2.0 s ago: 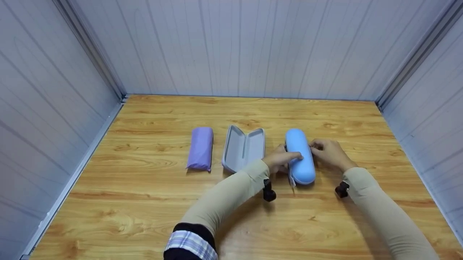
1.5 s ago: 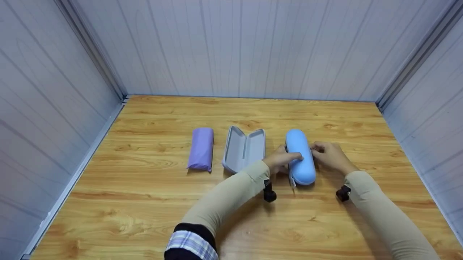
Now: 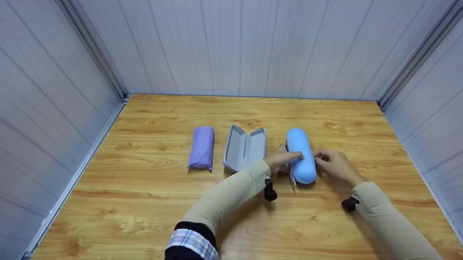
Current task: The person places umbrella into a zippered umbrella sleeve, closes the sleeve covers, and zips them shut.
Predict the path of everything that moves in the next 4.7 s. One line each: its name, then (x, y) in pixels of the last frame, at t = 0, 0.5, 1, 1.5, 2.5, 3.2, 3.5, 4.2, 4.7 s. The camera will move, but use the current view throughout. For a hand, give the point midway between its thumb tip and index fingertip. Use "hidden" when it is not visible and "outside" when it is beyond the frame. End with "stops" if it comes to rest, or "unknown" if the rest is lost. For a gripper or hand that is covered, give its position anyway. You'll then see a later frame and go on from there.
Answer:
right hand: (312, 158) (313, 163) (314, 168) (315, 172) (314, 170) (315, 172) (315, 175) (314, 180) (314, 181)

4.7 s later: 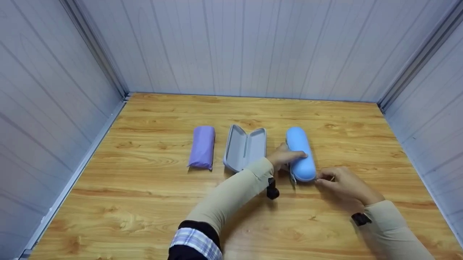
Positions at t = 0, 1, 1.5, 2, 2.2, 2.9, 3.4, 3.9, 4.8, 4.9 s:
left hand: (297, 150) (304, 144) stops
right hand: (314, 182) (314, 179) (315, 181) (310, 184) (309, 185) (304, 185) (313, 178) (317, 161) (303, 142) (301, 142)

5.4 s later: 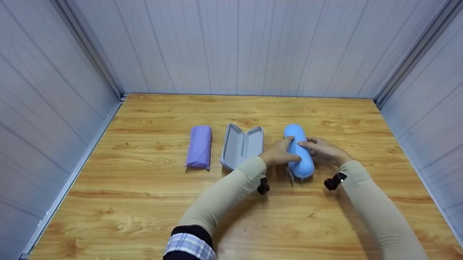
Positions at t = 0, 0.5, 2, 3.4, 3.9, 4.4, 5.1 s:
left hand: (295, 146) (301, 163) (302, 175) (298, 176) (294, 175) (291, 172) (287, 165)

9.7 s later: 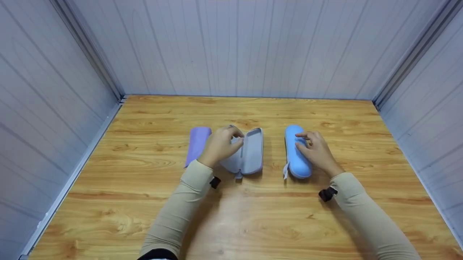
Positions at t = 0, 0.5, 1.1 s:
left hand: (241, 137) (224, 136) (220, 139)

